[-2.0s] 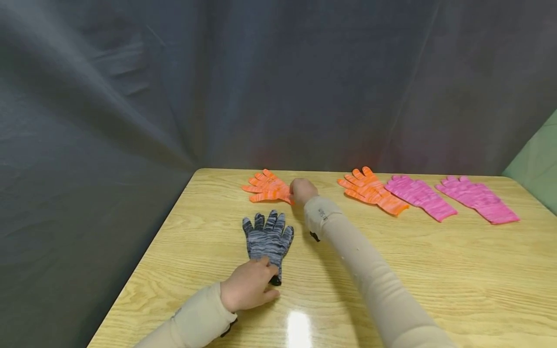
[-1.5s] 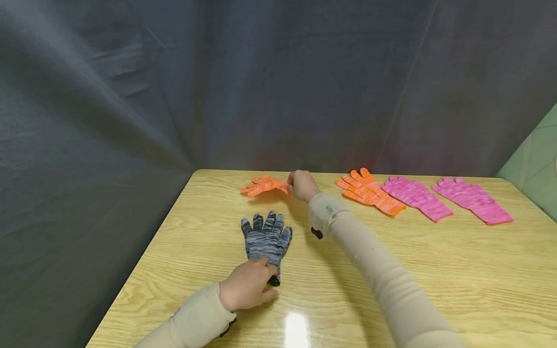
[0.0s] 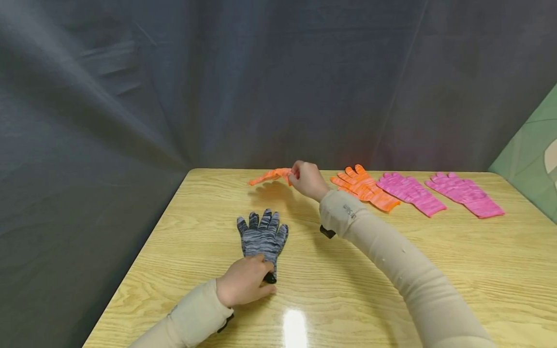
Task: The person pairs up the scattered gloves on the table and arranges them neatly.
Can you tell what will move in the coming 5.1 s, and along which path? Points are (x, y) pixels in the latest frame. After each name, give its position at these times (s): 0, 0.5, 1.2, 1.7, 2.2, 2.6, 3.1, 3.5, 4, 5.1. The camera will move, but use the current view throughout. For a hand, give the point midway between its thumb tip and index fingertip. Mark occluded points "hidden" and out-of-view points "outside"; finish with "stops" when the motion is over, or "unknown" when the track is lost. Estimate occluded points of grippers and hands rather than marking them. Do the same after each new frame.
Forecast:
orange knit glove: (276, 174) (279, 173) (284, 176) (287, 179) (292, 182) (298, 184) (310, 190) (318, 194) (323, 202) (320, 226)
right hand: (297, 176) (300, 176) (303, 179) (307, 182) (314, 185) (320, 188) (332, 193) (341, 199) (345, 207) (337, 242)

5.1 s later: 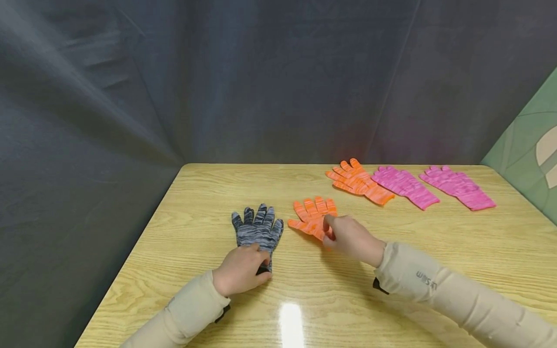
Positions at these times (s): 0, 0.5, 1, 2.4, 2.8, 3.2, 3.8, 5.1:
orange knit glove: (315, 220) (314, 230) (313, 232) (315, 234) stops
right hand: (333, 236) (325, 251) (322, 256) (319, 263) (318, 263) (318, 263) (318, 264) (348, 212)

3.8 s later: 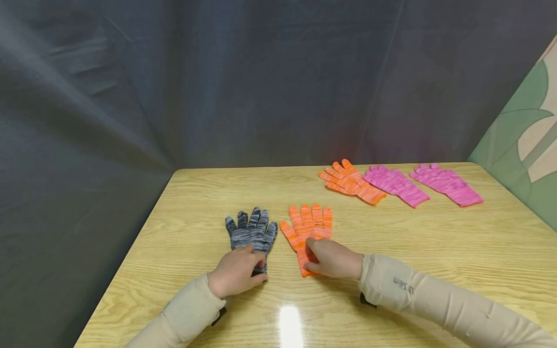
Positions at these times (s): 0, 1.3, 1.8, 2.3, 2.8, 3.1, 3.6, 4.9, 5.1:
right hand: (313, 264) (341, 212) (366, 194) (377, 192) (376, 193) (376, 194) (373, 193) (378, 188) (378, 187)

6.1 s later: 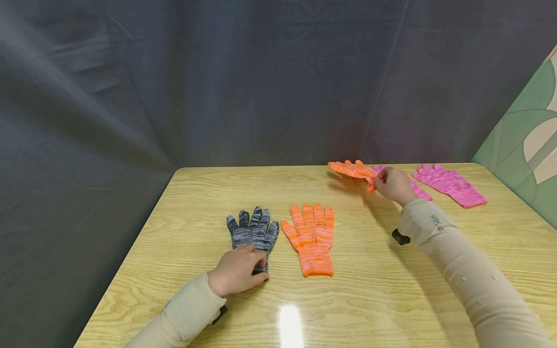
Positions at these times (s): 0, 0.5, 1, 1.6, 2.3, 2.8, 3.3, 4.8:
orange knit glove: (358, 171) (357, 170) (357, 170) (357, 171) (357, 173) (350, 173) (350, 174) (343, 179)
right hand: (385, 182) (383, 182) (382, 182) (382, 182) (382, 183) (374, 183) (375, 184) (369, 188)

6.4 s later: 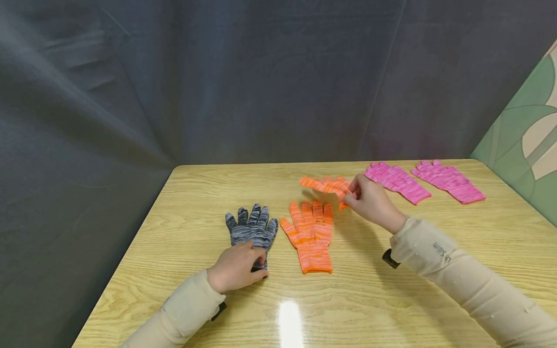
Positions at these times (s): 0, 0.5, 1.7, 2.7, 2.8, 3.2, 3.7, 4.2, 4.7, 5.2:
orange knit glove: (332, 187) (325, 192) (317, 204) (314, 213) (314, 214) (313, 219) (312, 225) (310, 228) stops
right hand: (355, 195) (349, 201) (337, 216) (331, 226) (331, 227) (330, 233) (327, 238) (324, 241) (322, 245) (321, 249)

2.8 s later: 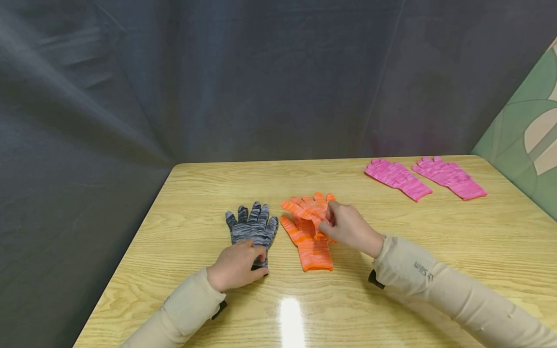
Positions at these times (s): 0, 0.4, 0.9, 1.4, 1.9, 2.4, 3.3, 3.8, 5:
orange knit glove: (314, 212) (313, 217) (313, 222) (310, 225) (309, 228) stops
left hand: (271, 270) (271, 270) (271, 270) (271, 270) (271, 270) (271, 270) (271, 271) (271, 270) (316, 271)
right hand: (332, 225) (331, 230) (327, 236) (324, 239) (323, 243) (321, 247) (317, 256) (315, 268) (338, 206)

